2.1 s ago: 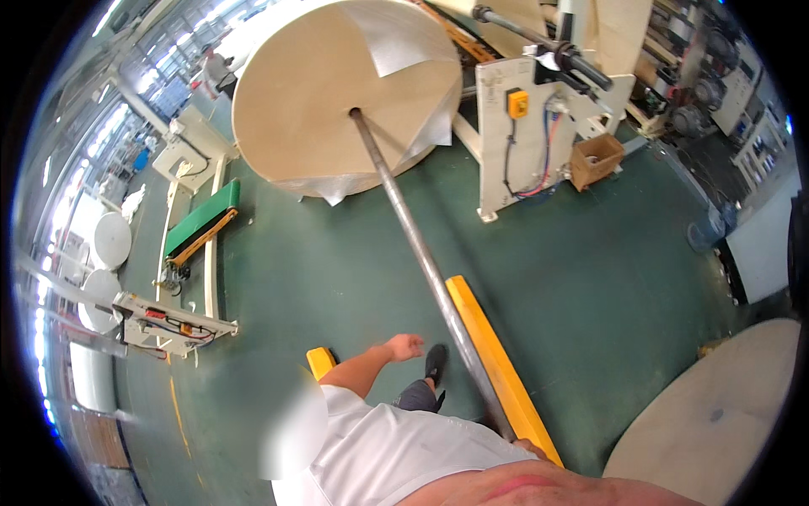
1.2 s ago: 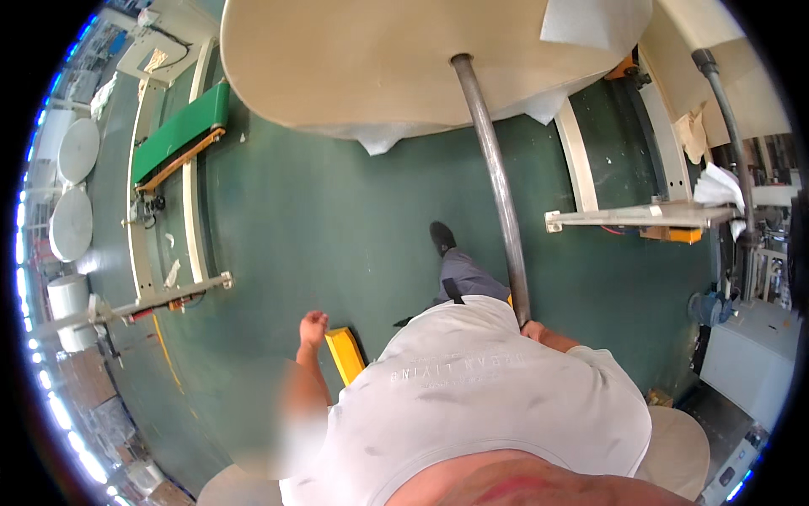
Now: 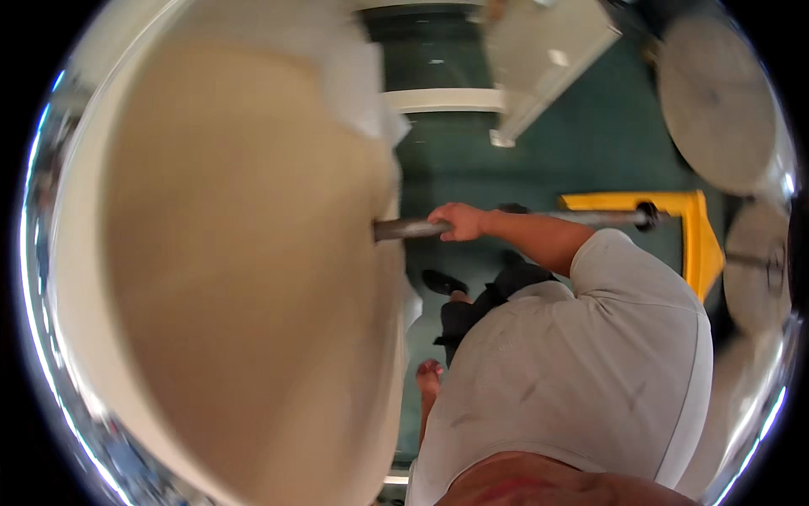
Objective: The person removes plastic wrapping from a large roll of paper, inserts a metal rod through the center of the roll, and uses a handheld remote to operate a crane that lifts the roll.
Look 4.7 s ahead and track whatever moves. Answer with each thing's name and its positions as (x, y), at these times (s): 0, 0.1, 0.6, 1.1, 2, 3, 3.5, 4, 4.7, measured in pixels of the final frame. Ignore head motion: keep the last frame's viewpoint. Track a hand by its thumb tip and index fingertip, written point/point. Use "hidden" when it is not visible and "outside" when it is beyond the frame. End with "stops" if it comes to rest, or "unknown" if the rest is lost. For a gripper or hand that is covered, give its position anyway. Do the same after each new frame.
long metal shaft with collars: (506, 223) (526, 222) (557, 223) (524, 238) (562, 225) (576, 224) (581, 226) (589, 231) (570, 221)
left hand: (433, 362)/(432, 361) (424, 340)/(425, 339) (453, 313)/(451, 312) (460, 296)/(457, 297) (526, 315)/(520, 317) (578, 274)/(568, 273) (552, 302)/(546, 303) (616, 335)/(612, 339) (642, 311)/(639, 313)
right hand: (449, 236)/(435, 218) (497, 227)/(488, 211) (653, 219)/(656, 224) (640, 224)/(638, 229) (634, 211)/(633, 214) (633, 204)/(630, 210) (630, 209)/(629, 214) (637, 223)/(633, 205) (624, 213)/(617, 197)

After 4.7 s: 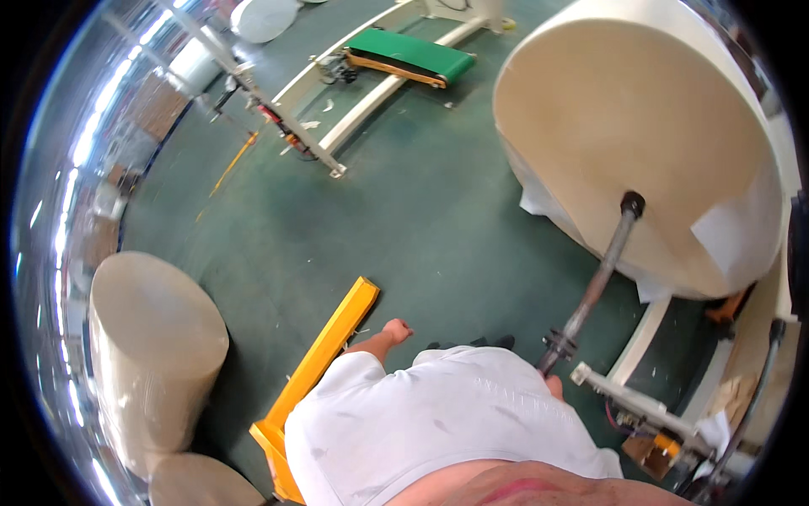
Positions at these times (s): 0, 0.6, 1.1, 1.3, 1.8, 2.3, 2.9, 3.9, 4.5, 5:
red handheld crane remote: (269, 114) (269, 114) (269, 114) (269, 114) (269, 114) (269, 114) (267, 110) (214, 111) (240, 147) (261, 213)
left hand: (414, 331)/(410, 330) (355, 351)/(352, 351) (366, 311)/(365, 313) (361, 295)/(360, 295) (330, 319)/(333, 324) (288, 273)/(292, 277) (238, 227)/(240, 229) (213, 109)/(221, 107) (228, 125)/(233, 115) (210, 83)/(201, 77)
right hand: (536, 371)/(544, 381) (546, 364)/(540, 369) (518, 350)/(517, 353) (485, 293)/(490, 295) (403, 204)/(409, 202) (283, 141)/(288, 135) (265, 116)/(275, 112) (207, 139)/(212, 133) (246, 142)/(245, 144) (260, 215)/(265, 211)

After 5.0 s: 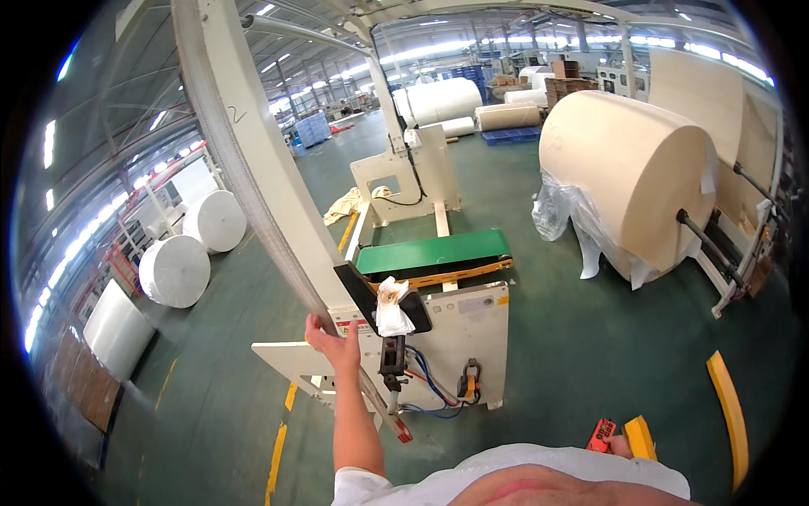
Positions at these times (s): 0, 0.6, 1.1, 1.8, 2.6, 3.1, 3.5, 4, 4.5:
red handheld crane remote: (602, 436) (596, 504) outside (629, 494) (648, 481) (668, 443) (712, 370) (705, 408) (722, 393)
knotted lifting sling with red loop: (284, 259) (367, 281) (304, 361) (575, 293) (621, 262) (633, 250) (652, 235) (672, 184) (737, 176)
left hand: (359, 325)/(318, 316) (393, 321)/(376, 302) (338, 379)/(342, 385) (529, 327)/(528, 333) (601, 297)/(600, 296) (620, 292)/(619, 292) (629, 267)/(625, 270) (653, 209)/(650, 210) (722, 200)/(721, 200)
right hand: (603, 438)/(599, 433) (596, 504)/(595, 499) outside/(608, 505) (632, 488)/(633, 481) (655, 475)/(659, 472) (670, 440)/(673, 438) (714, 366)/(715, 364) (708, 402)/(706, 405) (725, 392)/(726, 392)

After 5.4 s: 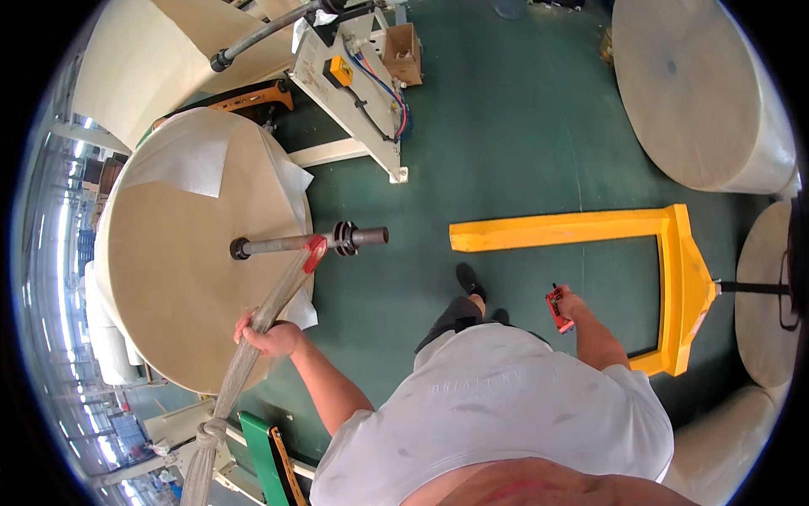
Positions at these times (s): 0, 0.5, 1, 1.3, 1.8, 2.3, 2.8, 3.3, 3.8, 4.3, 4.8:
red handheld crane remote: (559, 310) (555, 229) (465, 133) (444, 122) (477, 143) (474, 155) (495, 134) (460, 118) (457, 125) (459, 131) (465, 135)
knotted lifting sling with red loop: (212, 430) (209, 414) (341, 470) (377, 470) (373, 460) (336, 429) (326, 414) (336, 388) (327, 375) (329, 364) (363, 402)
left hand: (245, 328)/(244, 323) (240, 317)/(241, 312) (350, 381)/(349, 379) (394, 385)/(393, 384) (392, 378)/(389, 377) (357, 344)/(356, 341) (349, 324)/(348, 320) (360, 298)/(362, 296) (350, 292)/(350, 288) (338, 280)/(338, 281) (374, 235)/(381, 248)
right hand: (561, 302)/(560, 286) (547, 219)/(548, 214) (457, 133)/(449, 131) (435, 120)/(427, 126) (475, 139)/(473, 147) (465, 152)/(458, 160) (486, 132)/(479, 141) (453, 115)/(445, 126) (450, 124)/(443, 133) (448, 131)/(442, 137) (454, 134)/(448, 136)

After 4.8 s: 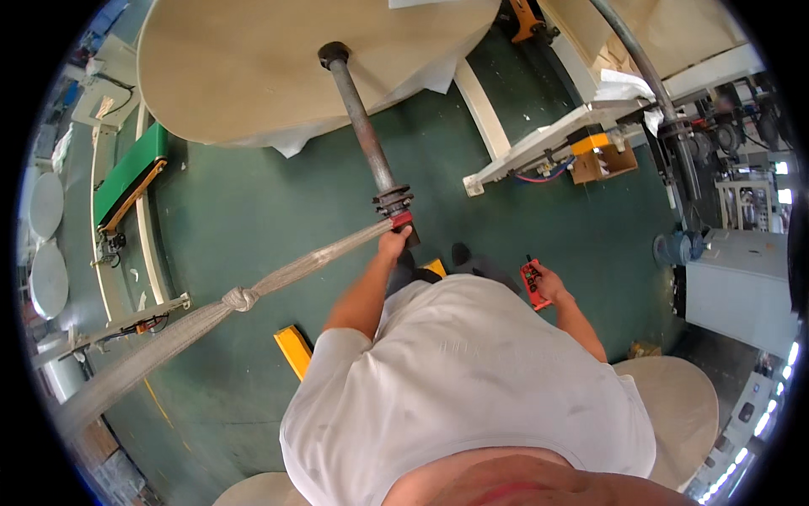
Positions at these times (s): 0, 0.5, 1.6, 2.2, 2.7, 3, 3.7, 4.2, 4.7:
red handheld crane remote: (536, 286) hidden (560, 257) (555, 248) hidden hidden hidden hidden (542, 242)
knotted lifting sling with red loop: (240, 299) (246, 293) (247, 301) (246, 300) (253, 294) (255, 295) (255, 286) (255, 287) (265, 259)
right hand: (536, 275)/(532, 266) (531, 271)/(525, 276) (551, 252)/(545, 258) (551, 231)/(545, 236) (543, 243)/(541, 241) (544, 247)/(540, 237) stops

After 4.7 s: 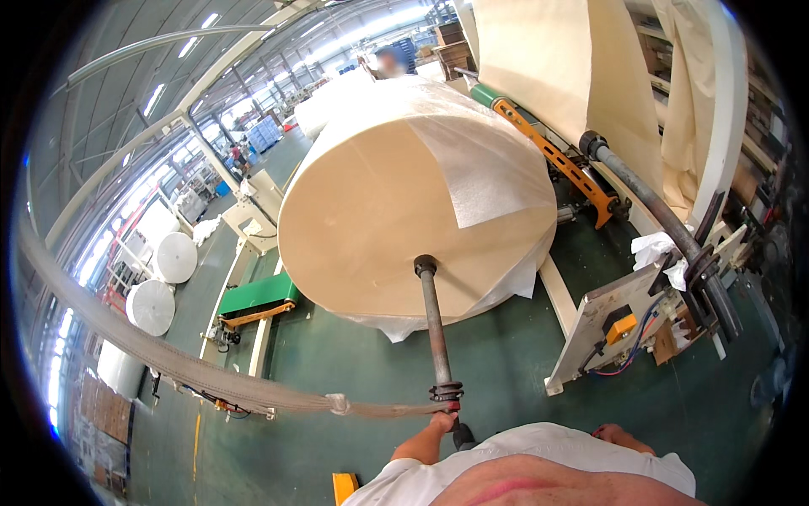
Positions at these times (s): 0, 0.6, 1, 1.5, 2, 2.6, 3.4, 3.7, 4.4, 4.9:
long metal shaft with collars: (437, 339) (437, 339) (437, 339) (436, 340) (422, 351) (403, 377) (380, 387) (370, 380) (333, 356) (277, 362)
large beige paper roll: (417, 209) (417, 209) (417, 209) (417, 211) (417, 212) (408, 256) (346, 242) (352, 236) (349, 273) (319, 279)
red handheld crane remote: (597, 434) (599, 429) (599, 428) (598, 429) (595, 435) (581, 413) (537, 442) (549, 439) (563, 441) (561, 444)
knotted lifting sling with red loop: (338, 404) (345, 403) (339, 400) (365, 395) (302, 413) (222, 440) (308, 410) (246, 391) (153, 326) (145, 368)
left hand: (459, 409)/(445, 411) (459, 411)/(444, 413) (461, 410)/(441, 407) (461, 414)/(433, 413) (437, 430)/(424, 430) (413, 461)/(405, 458) (397, 483)/(380, 468) (385, 474)/(363, 466) (344, 439)/(321, 432) (279, 440)/(262, 433)
right hand: (595, 441)/(595, 433) (597, 438)/(596, 427) (602, 433)/(599, 425) (601, 432)/(597, 425) (593, 427)/(588, 428) (581, 404)/(574, 400) (535, 446)/(539, 431) (548, 447)/(545, 439) (566, 440)/(560, 438) (563, 442)/(562, 440)

